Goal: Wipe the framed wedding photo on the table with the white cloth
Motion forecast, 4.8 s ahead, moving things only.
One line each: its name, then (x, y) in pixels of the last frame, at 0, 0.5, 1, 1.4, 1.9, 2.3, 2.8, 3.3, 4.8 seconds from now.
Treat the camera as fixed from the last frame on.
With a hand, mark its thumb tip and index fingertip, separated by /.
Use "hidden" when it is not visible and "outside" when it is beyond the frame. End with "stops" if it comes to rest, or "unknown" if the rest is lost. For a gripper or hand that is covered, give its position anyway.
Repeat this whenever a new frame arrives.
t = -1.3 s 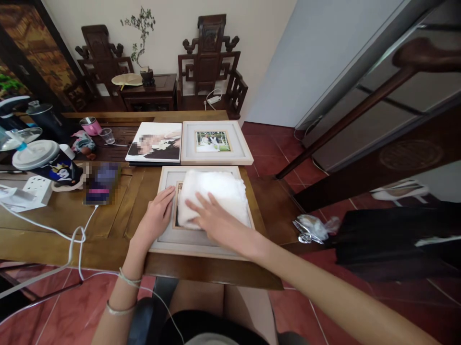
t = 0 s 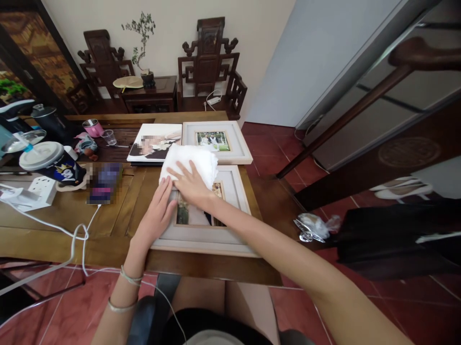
white fluffy cloth: (189, 168) (254, 175) (255, 176) (267, 228) (217, 222) (270, 227) (198, 213) (199, 227) (230, 162)
left hand: (174, 202)/(175, 180) (165, 206)/(181, 192) (166, 203)/(180, 191) (166, 201)/(179, 191) (165, 202)/(178, 190) (166, 201)/(179, 190) (170, 199)/(176, 182) (171, 199)/(176, 183) (174, 201)/(180, 189)
right hand: (180, 188)/(169, 184) (249, 193)/(229, 194) (264, 204)/(227, 195) (261, 259)/(234, 251) (206, 247)/(191, 244) (246, 253)/(236, 254) (186, 240)/(175, 235) (188, 258)/(181, 255) (227, 179)/(207, 172)

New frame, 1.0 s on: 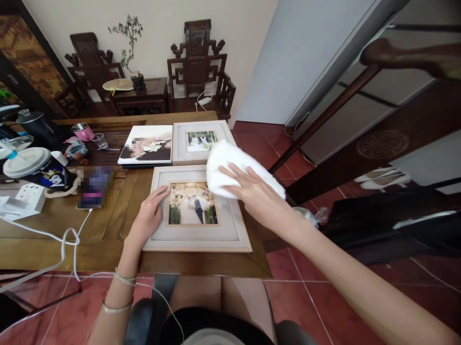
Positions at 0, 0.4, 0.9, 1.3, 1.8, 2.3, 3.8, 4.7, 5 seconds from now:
white fluffy cloth: (241, 173) (255, 223) (208, 221) (257, 222) (189, 213) (191, 227) (218, 161) (251, 191) (266, 245)
left hand: (158, 205)/(171, 192) (157, 203)/(170, 192) (157, 204)/(170, 191) (158, 203)/(170, 191) (161, 200)/(167, 183) (162, 200)/(167, 184) (166, 202)/(171, 190) stops
right hand: (251, 201)/(216, 193) (251, 254)/(225, 247) (198, 246)/(183, 244) (236, 248)/(227, 250) (178, 240)/(168, 235) (180, 258)/(173, 255) (216, 178)/(198, 171) (248, 212)/(229, 209) (273, 263)/(238, 264)

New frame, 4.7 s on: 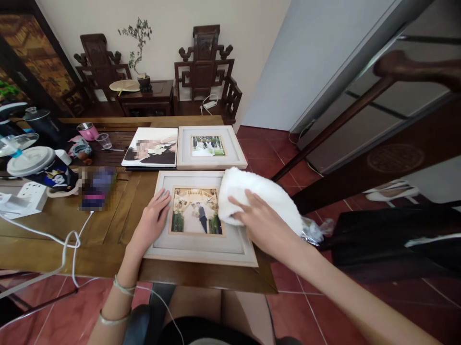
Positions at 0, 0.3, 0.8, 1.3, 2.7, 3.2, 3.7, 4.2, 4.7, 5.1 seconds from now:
white fluffy cloth: (258, 200) (273, 259) (228, 185) (233, 232) (210, 211) (201, 184) (197, 220) (191, 220) (210, 235) (210, 236)
left hand: (169, 207)/(175, 197) (169, 206)/(175, 196) (168, 206)/(174, 195) (169, 207)/(175, 195) (166, 206)/(174, 193) (166, 205)/(172, 191) (165, 206)/(168, 189) (162, 205)/(168, 188) (164, 206)/(173, 194) (164, 206)/(174, 194)
right hand: (254, 222)/(233, 217) (281, 279)/(243, 278) (222, 203)/(208, 199) (225, 259)/(204, 247) (207, 233)/(187, 235) (194, 206)/(179, 203) (193, 239)/(174, 245) (189, 244)/(172, 247) (206, 266)/(187, 266) (205, 264)/(186, 266)

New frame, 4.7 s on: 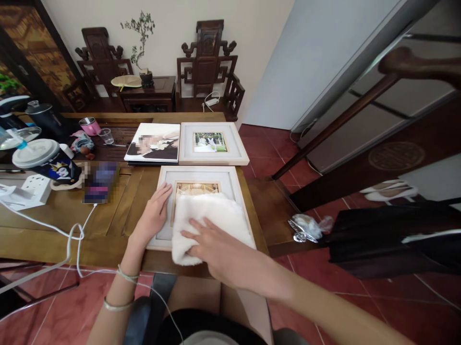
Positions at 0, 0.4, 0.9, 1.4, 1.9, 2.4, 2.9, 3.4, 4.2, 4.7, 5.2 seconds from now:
white fluffy cloth: (212, 228) (212, 229) (263, 234) (253, 238) (248, 178) (192, 166) (255, 185) (243, 188) (232, 205) (231, 222) (216, 177)
right hand: (208, 257)/(189, 258) (207, 255)/(188, 257) (255, 262)/(232, 265) (240, 266)/(219, 265) (247, 196)/(226, 194) (187, 185)/(178, 183) (254, 205)/(232, 204) (245, 211)/(219, 205) (221, 221)/(204, 212) (226, 250)/(202, 242) (203, 197)/(192, 192)

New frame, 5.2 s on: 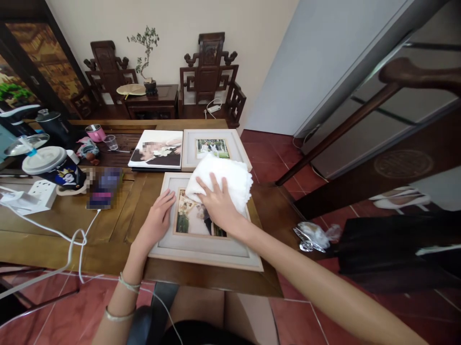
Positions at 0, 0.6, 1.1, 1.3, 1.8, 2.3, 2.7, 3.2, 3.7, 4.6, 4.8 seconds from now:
white fluffy cloth: (220, 183) (212, 227) (208, 203) (212, 226) (198, 200) (197, 202) (199, 240) (194, 240) (231, 243) (256, 189) (224, 175)
left hand: (171, 207)/(180, 198) (170, 207)/(180, 196) (171, 206)/(178, 194) (172, 205)/(178, 192) (170, 209)/(173, 185) (166, 204)/(174, 188) (173, 205)/(177, 190) (172, 203)/(176, 192) (177, 208)/(180, 195) stops
right hand: (207, 203)/(195, 198) (216, 250)/(187, 249) (200, 226)/(186, 225) (211, 245)/(185, 249) (174, 224)/(166, 213) (182, 230)/(168, 222) (190, 277)/(178, 268) (185, 271)/(174, 268) (223, 272)/(204, 272) (256, 217)/(232, 213) (218, 195)/(202, 188)

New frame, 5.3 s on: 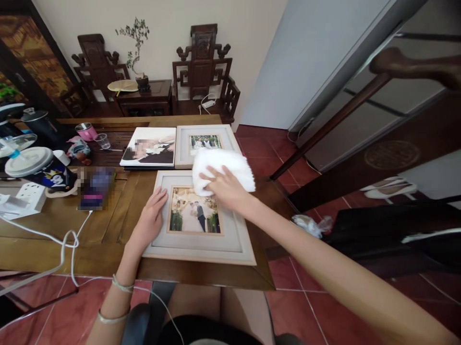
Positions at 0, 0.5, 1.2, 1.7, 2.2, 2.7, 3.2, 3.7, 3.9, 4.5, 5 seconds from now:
white fluffy cloth: (223, 172) (265, 221) (266, 237) (223, 244) (261, 242) (229, 181) (237, 237) (222, 179) (231, 207) (216, 181) (225, 239)
right hand: (220, 190)/(206, 192) (267, 251)/(235, 249) (278, 268)/(239, 268) (213, 276)/(193, 271) (258, 270)/(228, 273) (220, 199)/(209, 194) (232, 258)/(208, 253) (220, 196)/(203, 191) (222, 231)/(207, 225) (205, 204)/(192, 192) (220, 272)/(195, 262)

